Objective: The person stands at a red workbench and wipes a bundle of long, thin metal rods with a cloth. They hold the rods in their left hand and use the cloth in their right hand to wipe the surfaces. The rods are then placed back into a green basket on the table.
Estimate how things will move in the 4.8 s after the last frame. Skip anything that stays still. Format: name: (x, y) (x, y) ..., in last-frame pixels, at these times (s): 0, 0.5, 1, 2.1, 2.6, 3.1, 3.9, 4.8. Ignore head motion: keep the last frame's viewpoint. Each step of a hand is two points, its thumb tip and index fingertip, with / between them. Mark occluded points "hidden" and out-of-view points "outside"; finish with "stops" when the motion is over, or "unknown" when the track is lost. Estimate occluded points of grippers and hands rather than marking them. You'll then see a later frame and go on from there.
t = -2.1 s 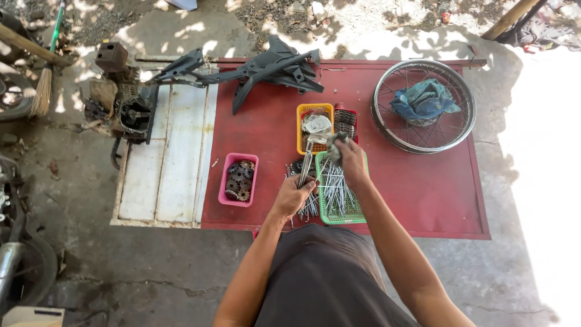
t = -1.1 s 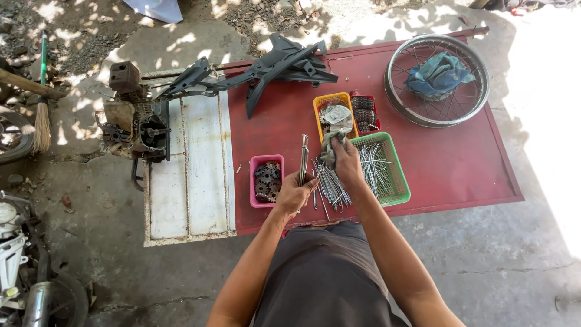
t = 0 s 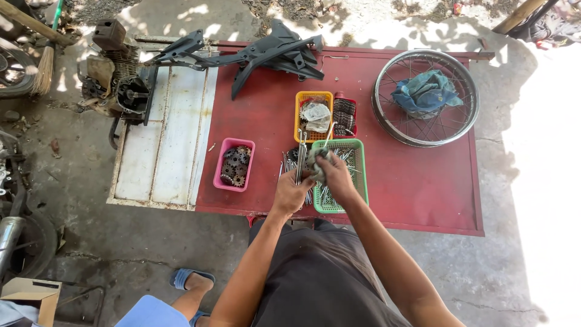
bundle of thin metal spokes: (300, 160) (268, 165) (264, 162) (302, 159) (293, 170) (262, 156) (278, 164) (276, 170)
grey-green cloth: (317, 163) (298, 156) (279, 171) (319, 174) (322, 148) (276, 171) (295, 178) (295, 181)
left hand: (317, 178)/(318, 178) (284, 187)/(281, 185) (277, 185)/(275, 183) (329, 181)/(322, 177) (306, 189)/(306, 187) (280, 180)/(275, 177) (298, 187)/(294, 184) (302, 190)/(297, 188)
right hand: (314, 156)/(312, 159) (298, 151)/(295, 150) (281, 166)/(277, 167) (315, 169)/(314, 173) (323, 139)/(321, 145) (276, 167)/(273, 169) (294, 173)/(294, 178) (292, 178)/(292, 181)

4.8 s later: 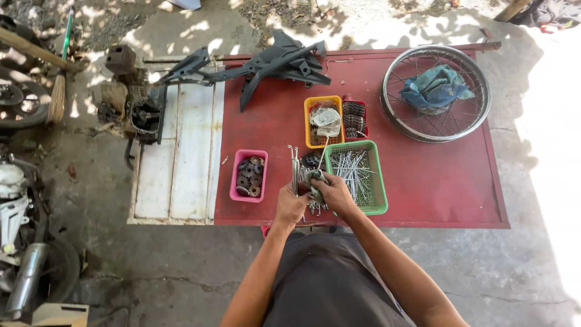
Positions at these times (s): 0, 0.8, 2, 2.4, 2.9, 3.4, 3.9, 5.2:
bundle of thin metal spokes: (295, 174) (286, 181) (326, 181) (290, 173) (274, 171) (293, 173) (313, 181) (288, 170)
grey-green cloth: (315, 183) (302, 193) (338, 179) (305, 172) (301, 173) (313, 174) (346, 151) (304, 187)
left hand: (323, 191)/(317, 190) (299, 204)/(296, 200) (328, 190)/(339, 205) (293, 180)/(300, 195) (281, 186)/(282, 196) (302, 189)/(305, 191) (330, 196)/(330, 196) (302, 199)/(302, 194)
right hand: (311, 180)/(311, 183) (298, 192)/(296, 188) (326, 180)/(330, 182) (299, 167)/(301, 173) (313, 164)/(304, 176) (314, 170)/(314, 169) (343, 141)/(341, 145) (304, 182)/(302, 193)

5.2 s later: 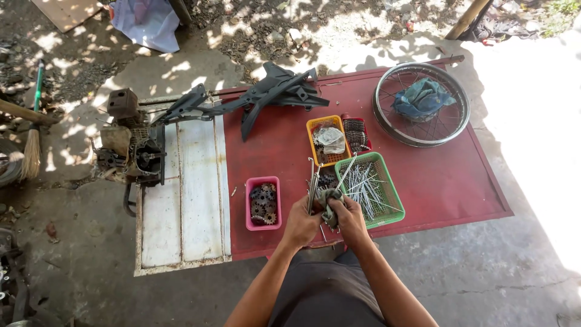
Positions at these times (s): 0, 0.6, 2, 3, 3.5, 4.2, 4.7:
bundle of thin metal spokes: (312, 189) (347, 201) (309, 204) (329, 198) (294, 191) (305, 195) (307, 193)
grey-green cloth: (329, 203) (378, 172) (336, 187) (349, 164) (314, 203) (336, 185) (327, 198)
left hand: (331, 214)/(330, 209) (364, 216)/(365, 216) (321, 225)/(319, 225) (344, 216)/(347, 214) (320, 207)/(316, 206) (319, 217)/(319, 217) (333, 208)/(330, 206)
right hand: (328, 199)/(328, 209) (379, 181)/(378, 166) (349, 173)/(337, 180) (353, 154)/(346, 165) (315, 198)/(309, 204) (344, 174)/(338, 181) (325, 195)/(323, 201)

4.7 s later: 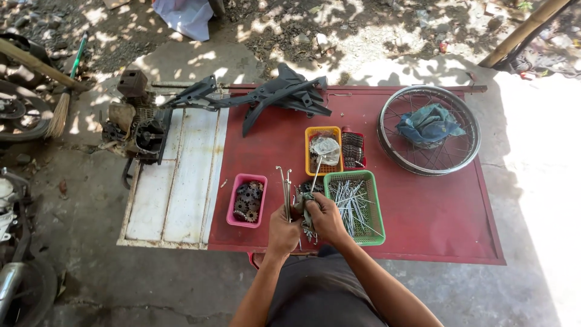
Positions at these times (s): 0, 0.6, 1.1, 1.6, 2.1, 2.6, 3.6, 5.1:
bundle of thin metal spokes: (287, 197) (290, 209) (278, 199) (298, 214) (293, 199) (285, 203) (285, 192) (271, 195)
grey-green cloth: (307, 206) (319, 189) (294, 211) (324, 196) (314, 204) (304, 196) (309, 191) (286, 207)
left hand: (309, 217)/(307, 214) (302, 229)/(306, 229) (298, 223)/(295, 220) (305, 231)/(304, 233) (311, 224)/(312, 217) (308, 223)/(305, 224) (296, 217)/(295, 214) (298, 214)/(294, 211)
right hand: (306, 203)/(303, 208) (328, 180)/(317, 188) (300, 203)/(293, 211) (338, 187)/(329, 188) (318, 198)/(307, 202) (308, 185)/(296, 195) (320, 187)/(310, 194) (290, 204)/(282, 209)

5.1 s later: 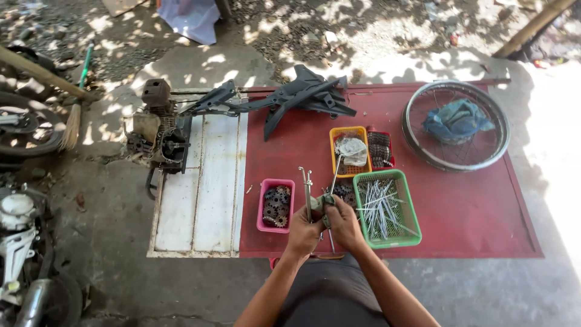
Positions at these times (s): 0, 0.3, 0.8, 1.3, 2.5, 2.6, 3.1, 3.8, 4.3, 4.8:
bundle of thin metal spokes: (308, 197) (308, 203) (307, 197) (331, 199) (320, 214) (319, 212) (312, 195) (351, 215) (308, 208) (316, 214)
grey-green cloth: (322, 208) (330, 192) (332, 187) (354, 187) (354, 193) (353, 191) (330, 210) (368, 186) (323, 215) (345, 191)
left hand: (338, 214)/(334, 212) (322, 224)/(319, 229) (327, 220)/(322, 221) (356, 217)/(353, 218) (327, 231)/(329, 241) (325, 230)/(326, 236) (336, 219)/(336, 215) (367, 231)/(370, 233) (335, 226)/(332, 218) (325, 233)/(328, 240)
right hand: (327, 205)/(318, 210) (334, 187)/(324, 193) (336, 180)/(324, 185) (355, 183)/(349, 187) (364, 186)/(358, 183) (345, 198)/(354, 186) (332, 203)/(327, 212) (373, 185)/(361, 187) (325, 215)/(319, 219) (351, 182)/(344, 180)

